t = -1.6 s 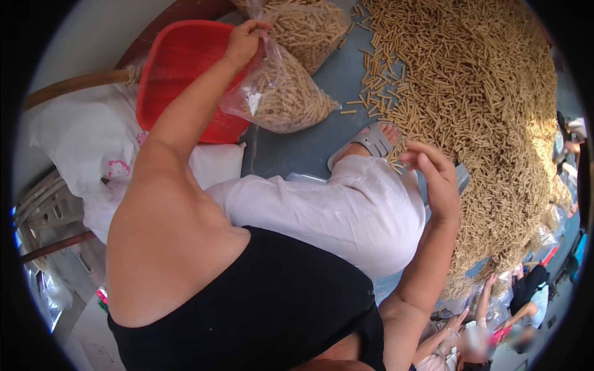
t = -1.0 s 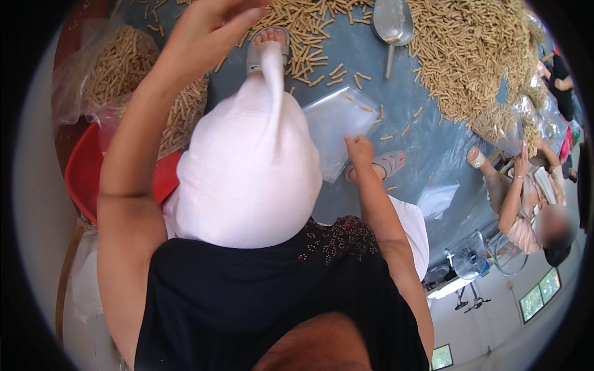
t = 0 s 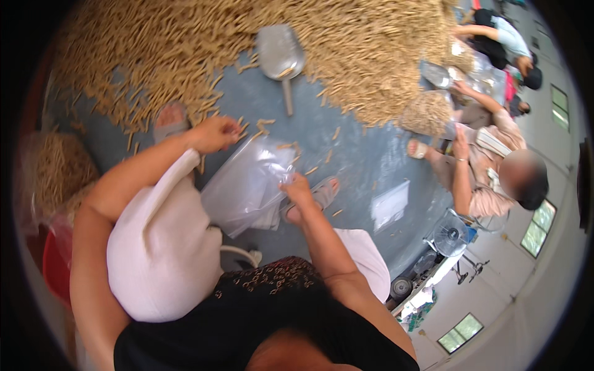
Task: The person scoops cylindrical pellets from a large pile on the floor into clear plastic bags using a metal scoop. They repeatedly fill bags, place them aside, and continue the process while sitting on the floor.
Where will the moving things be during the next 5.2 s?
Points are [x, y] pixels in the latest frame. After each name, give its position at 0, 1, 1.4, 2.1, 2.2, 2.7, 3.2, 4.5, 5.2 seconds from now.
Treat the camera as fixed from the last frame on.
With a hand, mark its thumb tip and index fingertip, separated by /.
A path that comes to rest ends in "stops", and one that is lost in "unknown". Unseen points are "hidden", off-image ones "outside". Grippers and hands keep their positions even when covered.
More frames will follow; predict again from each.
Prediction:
clear plastic bag: [251, 181] [220, 120] [186, 101] [172, 111] [180, 110] [177, 100] [161, 96] [125, 64] [126, 75]
metal scoop: [281, 56] [281, 56] [281, 56] [281, 56] [281, 56] [281, 56] [281, 56] [263, 122] [218, 50]
left hand: [235, 140]/[239, 134] [207, 88]/[212, 74] [152, 71]/[156, 61] [135, 83]/[134, 72] [157, 77]/[153, 68] [219, 123]/[216, 127] [196, 87]/[189, 88] [124, 73]/[113, 50] [137, 85]/[124, 61]
right hand: [279, 181]/[284, 176] [261, 116]/[260, 118] [232, 134]/[233, 137] [224, 135]/[226, 126] [226, 133]/[235, 119] [227, 117]/[244, 102] [219, 119]/[224, 108] [272, 149]/[275, 155] [222, 49]/[220, 61]

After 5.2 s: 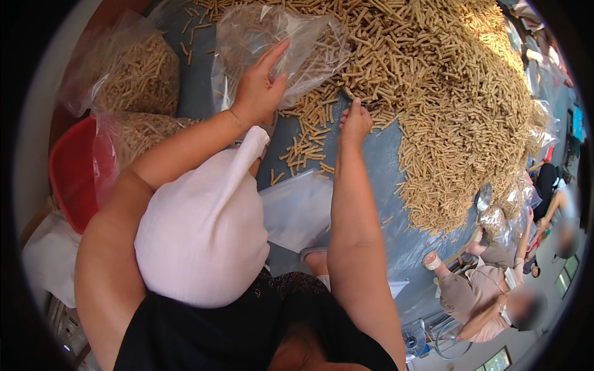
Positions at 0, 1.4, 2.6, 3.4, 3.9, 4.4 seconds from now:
clear plastic bag: [274, 56] [255, 65] [236, 62] [244, 57] [255, 59] [249, 60]
metal scoop: [351, 93] [359, 158] [333, 64] [418, 71] [480, 60] [441, 97]
left hand: [282, 78]/[286, 45] [290, 81]/[299, 35] [282, 80]/[288, 33] [276, 74]/[280, 29] [278, 77]/[282, 35] [280, 79]/[284, 37]
right hand: [357, 98]/[347, 105] [356, 179]/[345, 184] [346, 103]/[365, 92] [439, 115]/[448, 86] [496, 81]/[502, 75] [463, 136]/[470, 109]

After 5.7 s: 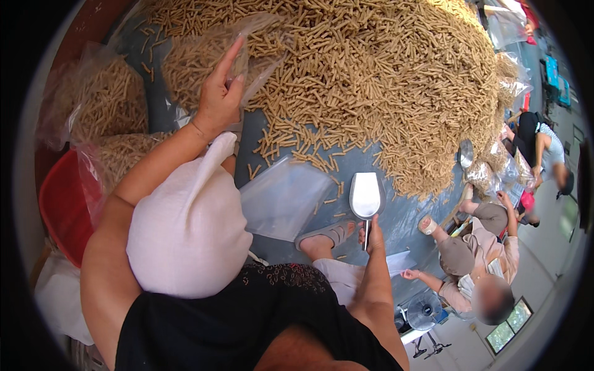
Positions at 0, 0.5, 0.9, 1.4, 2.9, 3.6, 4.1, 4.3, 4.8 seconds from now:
clear plastic bag: [209, 67] [211, 61] [203, 64] [191, 70] [196, 70] [194, 70] [211, 63] [211, 63] [197, 71]
metal scoop: [366, 197] [340, 80] [346, 71] [271, 47] [325, 72] [352, 123] [356, 74] [350, 74] [338, 71]
left hand: [239, 79]/[240, 41] [240, 83]/[241, 42] [240, 79]/[237, 39] [238, 74]/[231, 31] [235, 78]/[233, 35] [225, 72]/[220, 33] [229, 75]/[229, 35] [232, 75]/[231, 34] [234, 79]/[234, 36]
right hand: [377, 213]/[360, 225] [350, 72]/[338, 89] [360, 90]/[344, 105] [281, 66]/[298, 72] [337, 104]/[327, 115] [358, 150]/[349, 159] [370, 75]/[357, 87] [364, 76]/[350, 84] [352, 101]/[342, 115]

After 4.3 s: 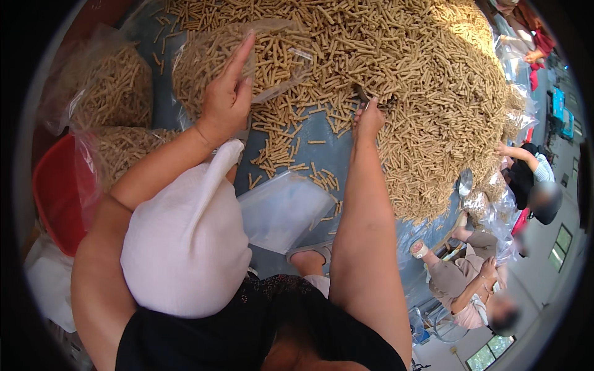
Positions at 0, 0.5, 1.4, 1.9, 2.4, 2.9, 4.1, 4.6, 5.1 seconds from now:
clear plastic bag: [226, 65] [209, 71] [214, 67] [221, 64] [207, 69] [185, 57] [215, 57] [270, 66] [237, 66]
metal scoop: [363, 92] [353, 89] [333, 109] [346, 69] [293, 80] [272, 27] [299, 69] [370, 90] [336, 123]
left hand: [246, 81]/[251, 37] [247, 85]/[254, 39] [239, 79]/[242, 36] [244, 85]/[248, 40] [243, 83]/[252, 38] [183, 54]/[178, 21] [232, 15]/[240, 20] [282, 25]/[295, 35] [310, 52]/[316, 56]
right hand: [377, 95]/[362, 102] [363, 121]/[351, 135] [335, 128]/[326, 137] [348, 91]/[338, 102] [316, 98]/[324, 119] [294, 58]/[321, 63] [312, 69]/[302, 82] [364, 122]/[353, 129] [360, 161]/[357, 181]

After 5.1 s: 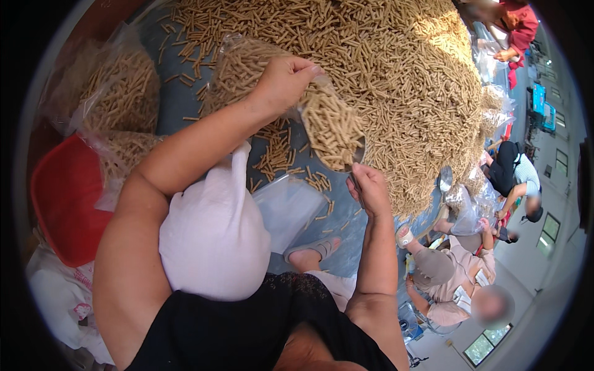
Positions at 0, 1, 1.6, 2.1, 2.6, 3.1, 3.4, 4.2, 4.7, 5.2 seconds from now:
clear plastic bag: [252, 79] [308, 103] [315, 115] [295, 93] [294, 65] [282, 75] [263, 78] [255, 83] [226, 94] [132, 280]
metal scoop: [334, 132] [355, 129] [360, 158] stops
handful of tan pellets: hidden hidden hidden hidden [339, 106] [319, 123] hidden hidden hidden hidden
left hand: [318, 72]/[320, 74] [276, 50]/[284, 49] [293, 61]/[296, 61] [295, 66]/[299, 66] [241, 4]/outside [298, 77]/[301, 75] [295, 68]/[286, 68] [224, 71]/[223, 48] [230, 113]/[234, 126] [98, 119]/[162, 122]
right hand: [355, 164]/[352, 181] [350, 162]/[346, 167] [278, 245]/[280, 244] [316, 115]/[307, 117] [348, 85]/[344, 90] [319, 97]/[313, 99] [350, 159]/[356, 152] [348, 236]/[350, 227] [370, 265]/[371, 256] [363, 261]/[364, 254]

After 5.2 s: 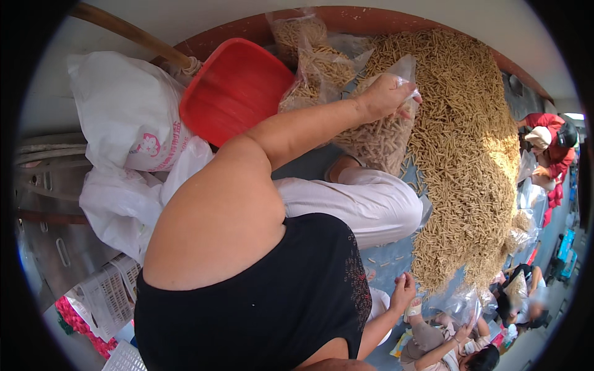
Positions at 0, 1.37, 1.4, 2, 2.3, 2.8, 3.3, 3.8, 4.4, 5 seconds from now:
clear plastic bag: [381, 125] [307, 29] stops
left hand: [416, 84]/[419, 102] [307, 168]/[307, 174] [297, 181]/[298, 187] [332, 195]/[334, 190] [233, 195]/[234, 185] [227, 172]/[225, 172] [233, 171]/[232, 171] [247, 168]/[246, 169] [213, 157]/[221, 162] outside

